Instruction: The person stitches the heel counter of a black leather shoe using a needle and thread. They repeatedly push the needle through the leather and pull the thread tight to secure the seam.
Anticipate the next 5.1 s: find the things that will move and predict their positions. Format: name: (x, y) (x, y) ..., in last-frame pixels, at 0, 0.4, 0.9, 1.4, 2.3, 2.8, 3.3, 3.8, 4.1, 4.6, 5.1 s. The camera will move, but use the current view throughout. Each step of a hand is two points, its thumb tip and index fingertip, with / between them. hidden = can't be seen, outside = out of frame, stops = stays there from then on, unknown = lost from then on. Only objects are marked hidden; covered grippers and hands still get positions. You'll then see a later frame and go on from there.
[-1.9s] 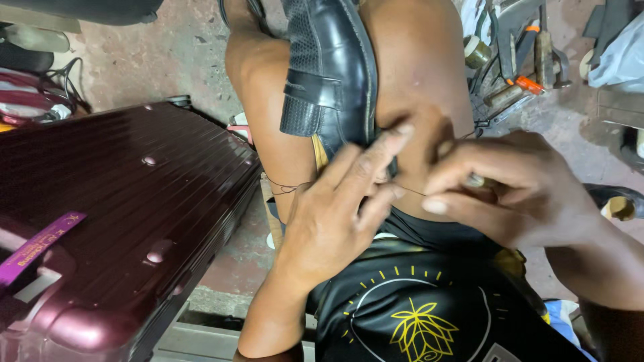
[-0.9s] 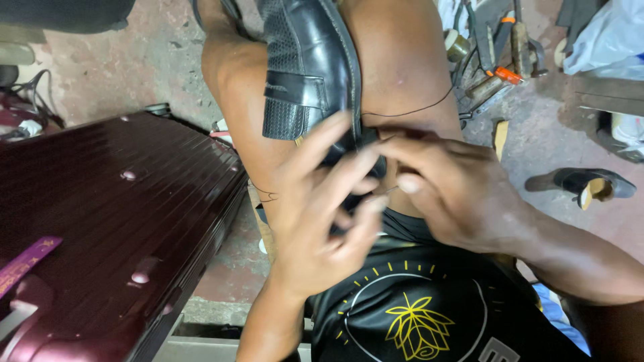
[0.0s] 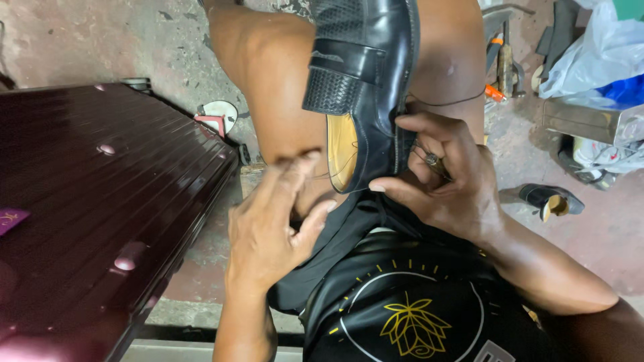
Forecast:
black leather loafer: (370, 70) (369, 69) (367, 66) (368, 68) (368, 67) (365, 67) (364, 71) (368, 70) (371, 68) (365, 55) (367, 55)
stitching awl with yellowish handle: (433, 160) (433, 160) (434, 159) (434, 161) (446, 161) (463, 135) (509, 146) (508, 143) (489, 150) (451, 96) (462, 121)
black stitching thread: (344, 167) (334, 179) (308, 164) (292, 169) (469, 102) (407, 124) (439, 146) (470, 117) (459, 117) (412, 77) (422, 84)
left hand: (326, 203)/(307, 167) (277, 192)/(291, 188) (310, 179)/(269, 171) (217, 175)/(208, 206) (355, 153)/(331, 166) (353, 139)/(333, 162) (349, 153)/(351, 152) (378, 153)/(371, 138) (364, 147)/(356, 155) (364, 137)/(345, 163) (349, 130)/(346, 134)
right hand: (376, 183)/(410, 119) (374, 184)/(409, 120) (369, 179)/(405, 117) (374, 181)/(406, 123) (398, 193)/(416, 98) (433, 161)/(442, 78) (472, 162)/(473, 158) (526, 116)/(507, 131) (504, 117)/(493, 130) (420, 88)/(427, 107) (465, 74)/(462, 87)

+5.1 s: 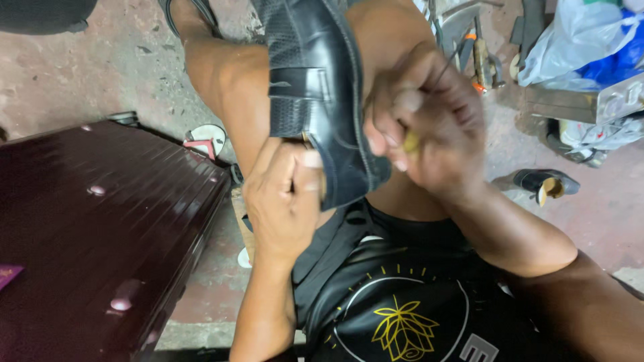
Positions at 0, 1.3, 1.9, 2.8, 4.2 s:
stitching awl with yellowish handle: (411, 141) (555, 93) (426, 158) (486, 152) hidden
black stitching thread: (376, 106) (431, 138) (453, 112) (416, 140) (442, 155)
left hand: (314, 156)/(312, 160) (334, 171)/(333, 152) (340, 167)/(334, 163) (375, 171)/(345, 138) (378, 178)/(348, 145)
right hand: (406, 99)/(406, 110) (578, 52)/(531, 64) (389, 173)/(388, 128) (464, 158)/(451, 141) (540, 111)/(546, 94)

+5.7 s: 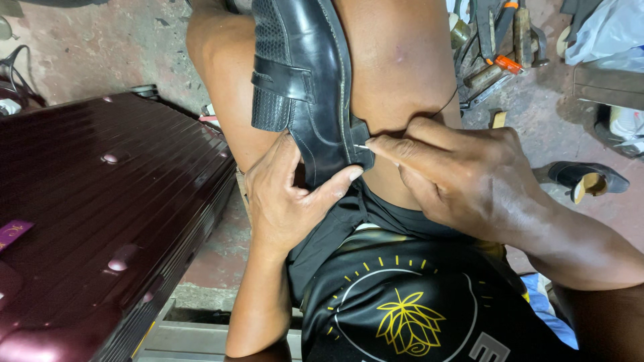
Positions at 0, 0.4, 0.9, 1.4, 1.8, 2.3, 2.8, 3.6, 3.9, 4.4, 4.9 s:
black leather loafer: (306, 78) (307, 81) (308, 81) (309, 85) (301, 79) (308, 81) (338, 72) (355, 60) (340, 66) (333, 71) (333, 74)
stitching awl with yellowish handle: (370, 148) (366, 144) (368, 143) (368, 146) (349, 142) (392, 139) (429, 130) (454, 130) (439, 134) (391, 139) (389, 139)
black stitching thread: (446, 104) (446, 104) (446, 104) (446, 104) (399, 117) (347, 132) (299, 146) (300, 170) (305, 151) hidden hidden
left hand: (359, 167)/(328, 130) (358, 167)/(328, 140) (361, 166)/(333, 142) (355, 174)/(327, 160) (342, 169)/(323, 145) (290, 164)/(293, 160) (284, 196)/(270, 161) (286, 193)/(280, 191) (267, 158)/(290, 150) (333, 157)/(343, 139) (337, 147)/(330, 157)
right hand: (402, 161)/(376, 138) (414, 171)/(384, 136) (399, 151)/(387, 140) (399, 149)/(402, 150) (366, 142)/(379, 140) (361, 145)/(382, 139) (396, 135)/(409, 128) (416, 137)/(430, 128) (414, 140)/(420, 134) (413, 147)/(403, 134) (410, 147)/(405, 135)

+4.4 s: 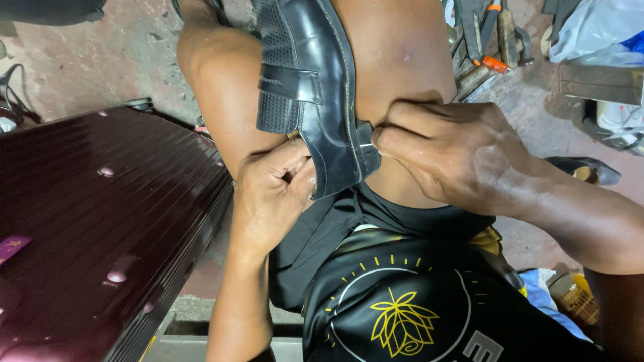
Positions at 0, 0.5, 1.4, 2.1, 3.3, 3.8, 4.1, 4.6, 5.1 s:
black leather loafer: (314, 82) (314, 85) (297, 80) (296, 75) hidden hidden hidden (272, 78) (286, 66)
stitching awl with yellowish handle: (370, 145) (368, 145) (389, 119) (466, 141) hidden hidden hidden outside (376, 193)
black stitching thread: hidden hidden (372, 125) (398, 139) (585, 180) (609, 232) (608, 262) (405, 157) (420, 121)
left hand: (318, 164)/(327, 146) (321, 154)/(316, 163) (309, 156)/(315, 141) (350, 184)/(336, 171) unknown
right hand: (392, 151)/(381, 140) (388, 151)/(382, 140) (361, 143)/(421, 113) (426, 151)/(490, 136) (442, 195)/(442, 162) (523, 215)/(521, 188) (468, 241)/(476, 218) outside (396, 182)/(378, 140)

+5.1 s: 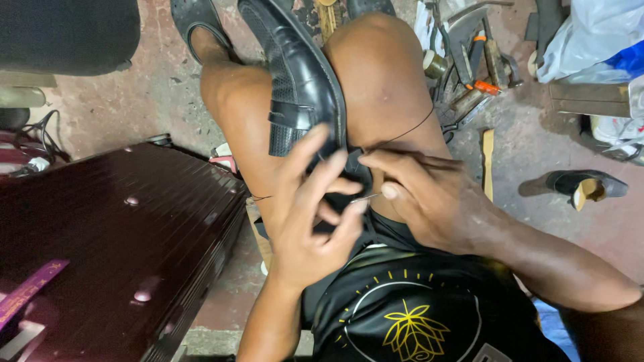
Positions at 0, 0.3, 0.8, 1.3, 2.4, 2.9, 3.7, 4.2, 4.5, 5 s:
black leather loafer: (306, 101) (308, 105) (307, 107) (310, 107) (312, 116) (312, 117) (304, 114) (309, 113) stops
stitching awl with yellowish handle: (378, 195) (405, 185) (367, 178) (374, 176) (382, 166) (405, 157) hidden hidden (364, 160) (358, 158)
black stitching thread: (404, 133) (407, 132) (291, 202) (292, 195) (380, 166) (384, 172) (291, 192) (398, 155) (430, 128) (430, 128)
left hand: (348, 202)/(320, 157) (302, 200)/(289, 181) (251, 205)/(240, 242) (255, 200)/(250, 194) (297, 194)/(296, 189) (308, 187)/(301, 190) (264, 195)/(264, 201) (309, 190)/(297, 170) (335, 173)/(332, 162) (334, 174)/(326, 163)
right hand: (394, 186)/(377, 153) (382, 217)/(372, 158) (329, 200)/(341, 147) (341, 202)/(351, 142) (362, 198)/(376, 163) (384, 168)/(390, 179) (352, 158)/(361, 166) (443, 141)/(430, 129) (391, 169)/(372, 154) (393, 171)/(370, 154)

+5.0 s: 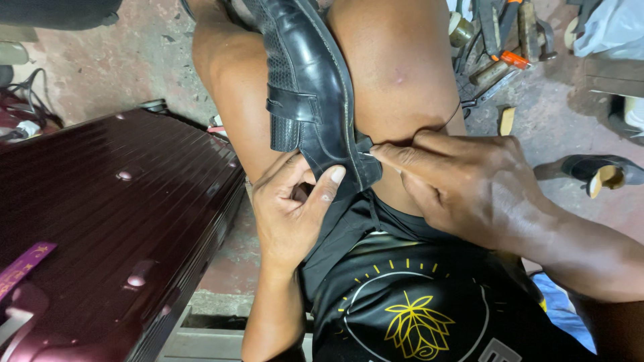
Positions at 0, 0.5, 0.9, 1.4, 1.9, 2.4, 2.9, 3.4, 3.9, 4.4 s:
black leather loafer: (314, 93) (311, 95) (309, 103) (300, 104) (300, 108) (330, 98) (310, 108) (317, 108) (309, 120) (300, 119)
stitching awl with yellowish handle: (368, 154) (364, 159) (360, 163) (338, 159) (380, 154) (423, 149) (393, 166) (366, 166) (360, 169) (412, 156)
black stitching thread: (453, 114) (453, 114) (453, 114) (453, 114) (392, 148) (339, 178) (254, 184) (254, 181) (259, 178) (423, 133)
left hand: (340, 169)/(331, 156) (340, 167)/(334, 165) (336, 180)/(331, 163) (322, 176)/(322, 160) (324, 176)/(325, 178) (298, 212)/(285, 206) (296, 185)/(304, 166) (324, 180)/(317, 178) (316, 186)/(315, 181) (305, 182)/(304, 175)
right hand: (409, 170)/(383, 150) (395, 171)/(372, 148) (370, 173)/(388, 163) (346, 166)/(363, 157) (350, 174)/(349, 160) (393, 156)/(399, 146) (379, 173)/(377, 163) (385, 168)/(380, 164) (360, 184)/(386, 173) (394, 168)/(446, 159)

